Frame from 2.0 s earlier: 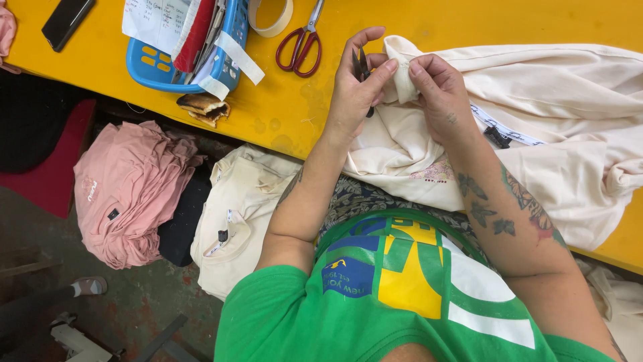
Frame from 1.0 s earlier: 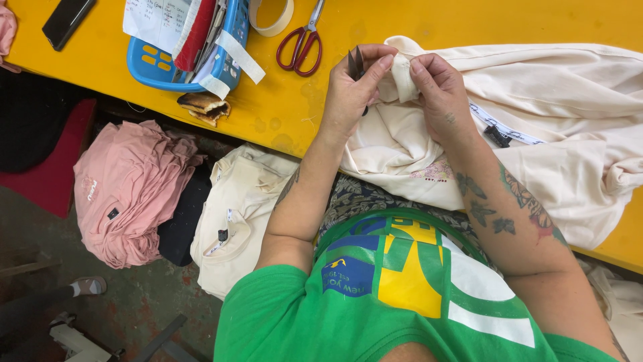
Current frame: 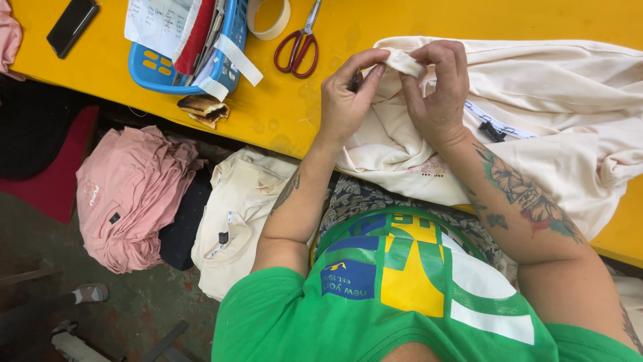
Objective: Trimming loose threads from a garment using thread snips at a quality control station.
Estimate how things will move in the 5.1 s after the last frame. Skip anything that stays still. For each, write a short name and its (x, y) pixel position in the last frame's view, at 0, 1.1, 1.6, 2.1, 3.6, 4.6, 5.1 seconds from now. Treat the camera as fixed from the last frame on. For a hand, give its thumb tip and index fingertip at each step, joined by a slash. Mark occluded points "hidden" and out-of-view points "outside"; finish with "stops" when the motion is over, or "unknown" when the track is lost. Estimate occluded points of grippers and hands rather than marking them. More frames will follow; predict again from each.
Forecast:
cream T-shirt with pink print: (504, 131) (503, 126) (499, 126) (483, 113) (489, 123) (490, 118) (483, 115)
black thread snips: (356, 80) (367, 49) (367, 46) (371, 19) (353, 56) (353, 19) (354, 23)
left hand: (383, 69)/(387, 57) (397, 45)/(393, 54) (397, 44)/(392, 51) (369, 23)/(373, 12) (373, 32)/(366, 34) (339, 24)/(354, 17) (358, 25)/(358, 19)
right hand: (406, 63)/(417, 56) (422, 47)/(420, 56) (408, 61)/(410, 63) (420, 66)/(410, 62) (390, 86)/(413, 68) unknown

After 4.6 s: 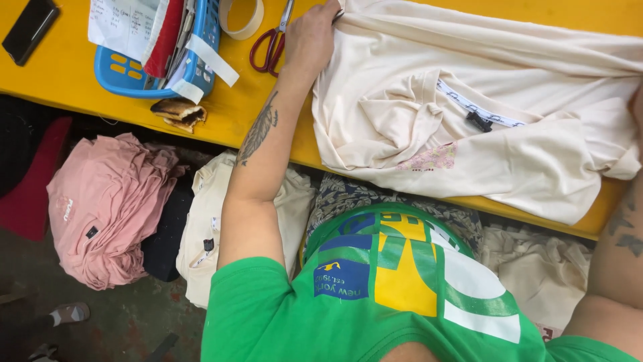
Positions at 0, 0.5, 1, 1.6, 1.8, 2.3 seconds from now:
cream T-shirt with pink print: (477, 111) (469, 108) (464, 113) (461, 109) stops
black thread snips: (337, 15) (338, 19) (333, 25) (328, 22) (329, 22) (327, 60)
left hand: (323, 20)/(338, 13) (342, 21)/(342, 15) (337, 24)/(340, 16) (330, 23)/(336, 15) (330, 23)/(336, 15) (342, 58)/(342, 46)

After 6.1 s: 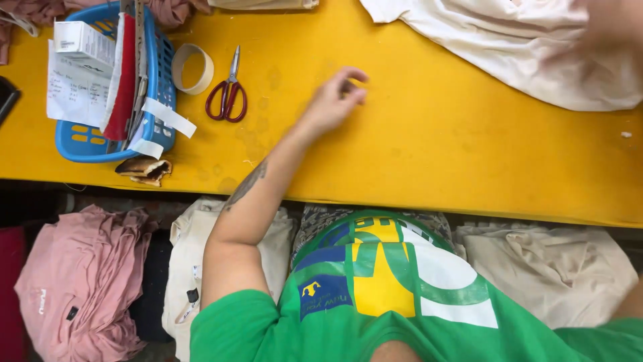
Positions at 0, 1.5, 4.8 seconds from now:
cream T-shirt with dark hem label: (507, 42) (424, 58) (407, 35)
black thread snips: (347, 88) (290, 86) (253, 69)
left hand: (362, 91)/(365, 81) (313, 110)/(308, 66) (236, 34)/(240, 46)
right hand: (545, 84)/(580, 38) (551, 44)/(571, 23) unknown

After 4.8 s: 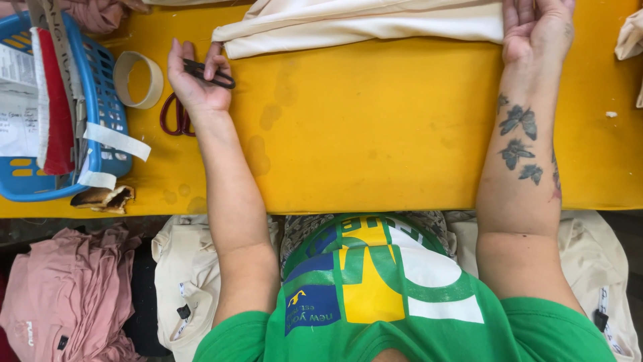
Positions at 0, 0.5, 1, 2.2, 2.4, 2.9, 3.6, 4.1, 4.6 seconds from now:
cream T-shirt with dark hem label: (372, 22) (367, 18) (354, 9) (349, 58) (336, 53) (345, 61) (345, 50) (333, 44) (336, 36)
black thread snips: (208, 73) (247, 37) hidden (392, 130) (382, 79) (377, 116) (281, 109) stops
red-handled scissors: (177, 115) (177, 115) (177, 115) (177, 115) (177, 115) (177, 115) (180, 103) (294, 76) (305, 62)
left hand: (176, 40)/(186, 52) (263, 28)/outside unknown

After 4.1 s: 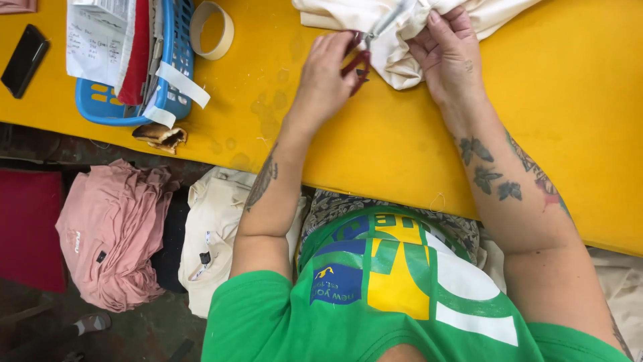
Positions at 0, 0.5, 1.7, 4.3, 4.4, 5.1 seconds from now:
cream T-shirt with dark hem label: (412, 22) (417, 14) (412, 25) hidden (460, 86) (499, 88)
black thread snips: (361, 74) (361, 74) (361, 74) (332, 79) (328, 69) (291, 57)
red-handled scissors: (366, 46) (379, 37) (303, 30) (259, 59) stops
left hand: (357, 63)/(354, 42) (363, 65)/(368, 23) (306, 45)/(297, 32) (317, 82)/(315, 73) (312, 80)/(311, 71) (376, 38)/(375, 29)
right hand: (429, 16)/(436, 7) (426, 20)/(431, 3) outside unknown

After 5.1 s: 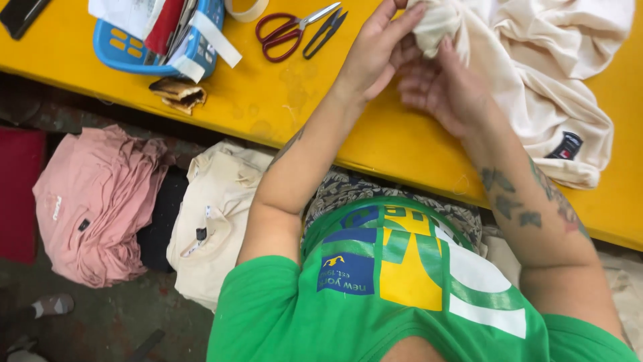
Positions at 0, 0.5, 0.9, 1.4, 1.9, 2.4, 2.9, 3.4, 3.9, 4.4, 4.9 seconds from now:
cream T-shirt with dark hem label: (532, 70) (552, 55) (548, 51) (556, 50) (553, 45) (553, 44) (555, 43) (554, 48) (556, 51) (561, 47) (558, 45)
left hand: (420, 13)/(419, 5) outside (454, 7)/outside (461, 5)/outside (456, 3)/outside (461, 2)/outside (462, 2)/outside (462, 22)/outside (463, 27)/outside (460, 20)/outside (455, 16)/outside
right hand: (444, 43)/(406, 62) (493, 2)/outside (472, 15)/outside (470, 15)/outside (469, 18)/outside (457, 21)/outside (466, 14)/outside (473, 12)/outside (473, 14)/outside (476, 7)/outside (471, 12)/outside

